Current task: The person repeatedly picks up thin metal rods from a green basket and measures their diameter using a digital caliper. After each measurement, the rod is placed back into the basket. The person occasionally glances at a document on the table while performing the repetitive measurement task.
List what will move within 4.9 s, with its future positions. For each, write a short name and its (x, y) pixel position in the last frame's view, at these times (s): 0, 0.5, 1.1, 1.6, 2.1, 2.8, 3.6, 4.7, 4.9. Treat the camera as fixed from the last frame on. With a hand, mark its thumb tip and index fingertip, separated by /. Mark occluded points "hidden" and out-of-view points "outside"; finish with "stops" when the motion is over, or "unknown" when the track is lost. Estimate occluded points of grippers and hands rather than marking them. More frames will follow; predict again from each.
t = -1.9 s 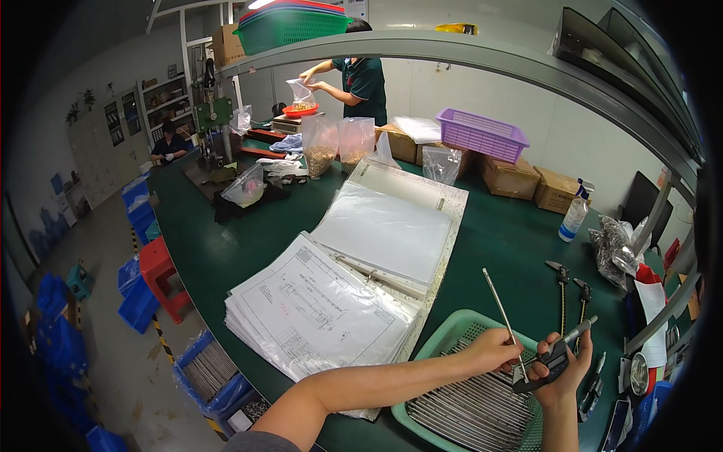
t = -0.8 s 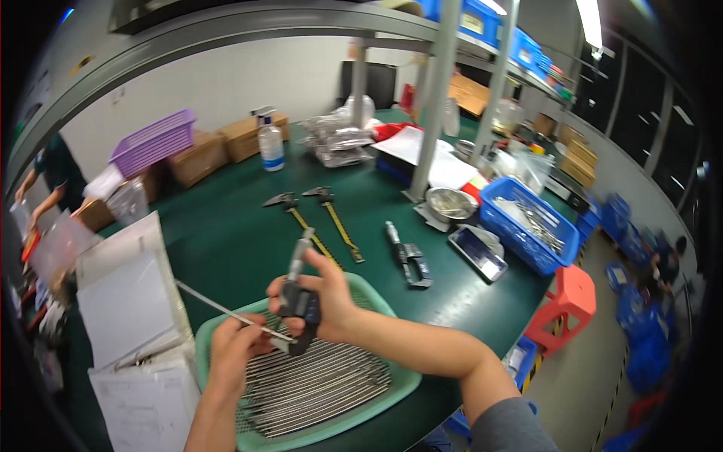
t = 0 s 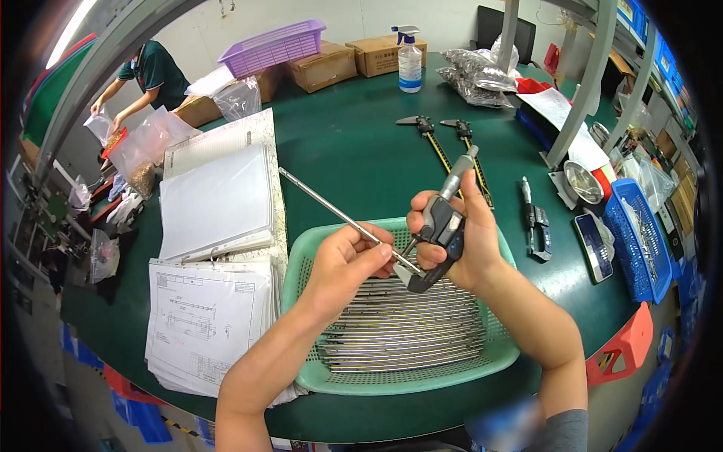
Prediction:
thin metal rod: (351, 223) (360, 210) (365, 212) (364, 213) (364, 220) (373, 223) (360, 232) (366, 237) (370, 243)
left hand: (386, 247)/(389, 240) (402, 246)/(403, 236) (406, 244)/(406, 235) (405, 246)/(408, 235) (396, 239)/(401, 232) (403, 244)/(407, 238) (383, 248)/(393, 243) (380, 243)/(384, 238) (381, 249)/(381, 243)
right hand: (478, 169)/(422, 204) (487, 167)/(440, 202) (475, 175)/(438, 195) (480, 168)/(441, 196) (481, 167)/(437, 200) (480, 176)/(436, 202) (475, 173)/(419, 209) stops

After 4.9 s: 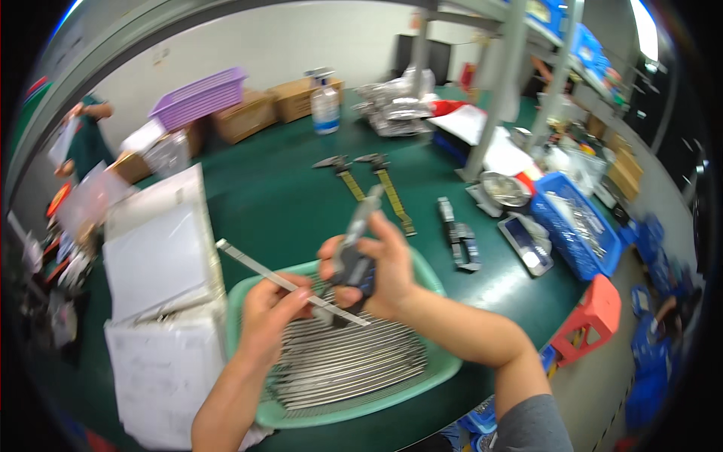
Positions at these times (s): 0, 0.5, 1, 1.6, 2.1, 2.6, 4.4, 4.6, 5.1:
digital micrometer: (352, 260) (345, 261) (352, 259) (354, 261) (352, 260) (354, 260) (459, 203) (455, 191) (459, 215)
thin metal rod: (293, 287) (291, 291) (300, 288) (311, 294) (311, 295) (318, 299) hidden hidden (374, 320)
left hand: (303, 291)/(304, 286) (293, 291)/(301, 284) (304, 290)/(313, 281) (308, 291)/(316, 286) (298, 286)/(307, 284) (305, 289)/(313, 288) (360, 307)/(359, 300) (358, 305)/(356, 300) (361, 329)/(360, 323)
right hand: (380, 209)/(330, 252) (368, 214)/(319, 255) (381, 208)/(333, 253) (382, 209)/(332, 252) (376, 211)/(330, 252) (381, 209)/(333, 254) (485, 242)/(479, 243) (479, 244)/(474, 247) (455, 235)/(451, 242)

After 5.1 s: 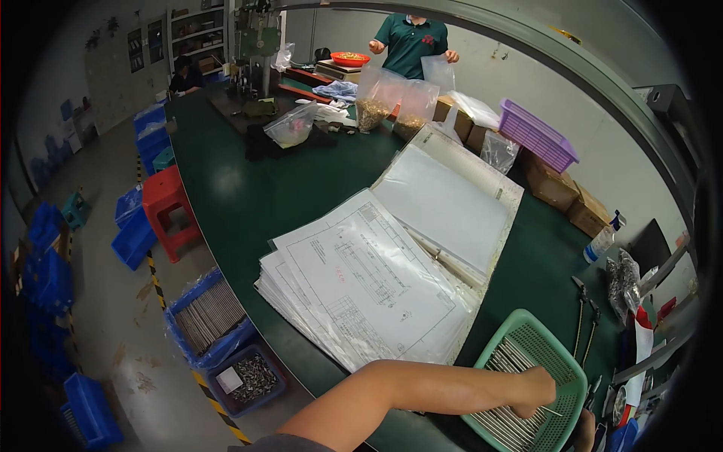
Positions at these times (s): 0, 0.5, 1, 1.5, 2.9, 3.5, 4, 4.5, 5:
digital micrometer: (597, 395) (582, 409) (567, 423) stops
stack of technical drawings in plastic sleeves: (368, 285) (368, 285) (366, 290) (374, 302) (370, 293) stops
left hand: (528, 403)/(531, 400) (526, 395)/(531, 390) (342, 291)/(340, 261) (350, 317)/(338, 285) (495, 397)/(507, 383) stops

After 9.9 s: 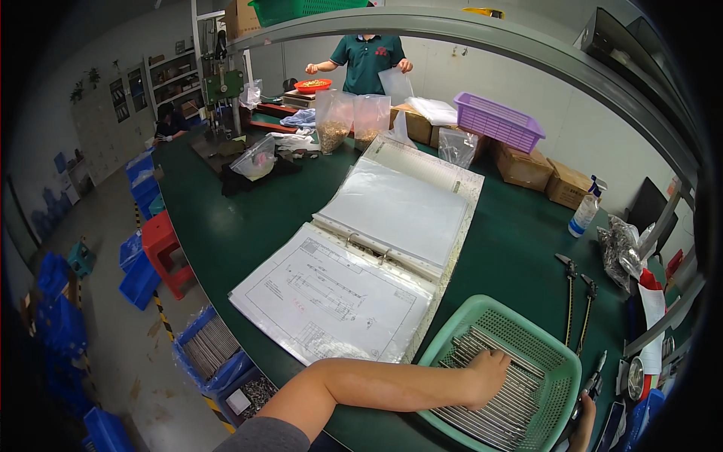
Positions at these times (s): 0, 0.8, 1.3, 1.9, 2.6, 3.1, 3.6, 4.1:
digital micrometer: (576, 411) (576, 410) (570, 404) (563, 401) hidden hidden hidden (580, 404)
left hand: (476, 393)/(485, 376) (472, 394)/(484, 376) (476, 392)/(484, 371) (492, 371)/(495, 360) (494, 372)/(503, 355) (497, 369)/(504, 356) (490, 360)/(496, 349) (484, 364)/(488, 355)
right hand: (586, 393)/(580, 395) (586, 394)/(577, 399) (577, 387)/(568, 397) (568, 380)/(566, 393) (577, 383)/(580, 388) (596, 386)/(611, 377) (570, 398)/(582, 396) (571, 403)/(589, 403)

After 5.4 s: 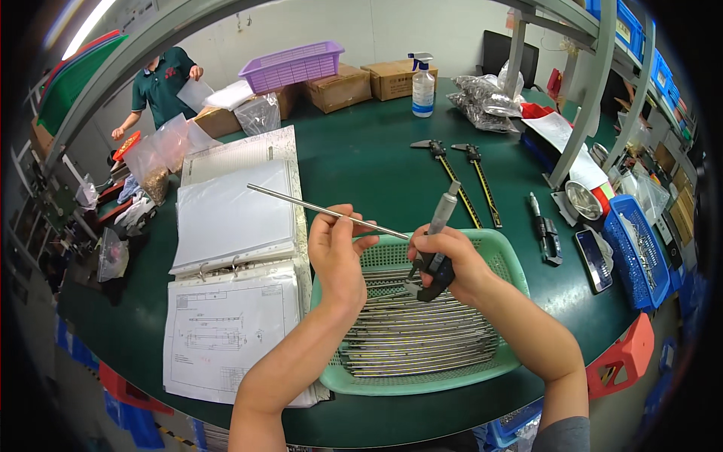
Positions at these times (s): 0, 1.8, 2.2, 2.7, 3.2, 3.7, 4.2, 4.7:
digital micrometer: (435, 249) (466, 226) stops
thin metal rod: (336, 215) (362, 217) stops
left hand: (346, 217)/(351, 207) (406, 241)/(397, 224) (412, 247)/(402, 226) stops
right hand: (420, 238)/(416, 241) (498, 180)/(451, 210) (492, 183)/(449, 212) stops

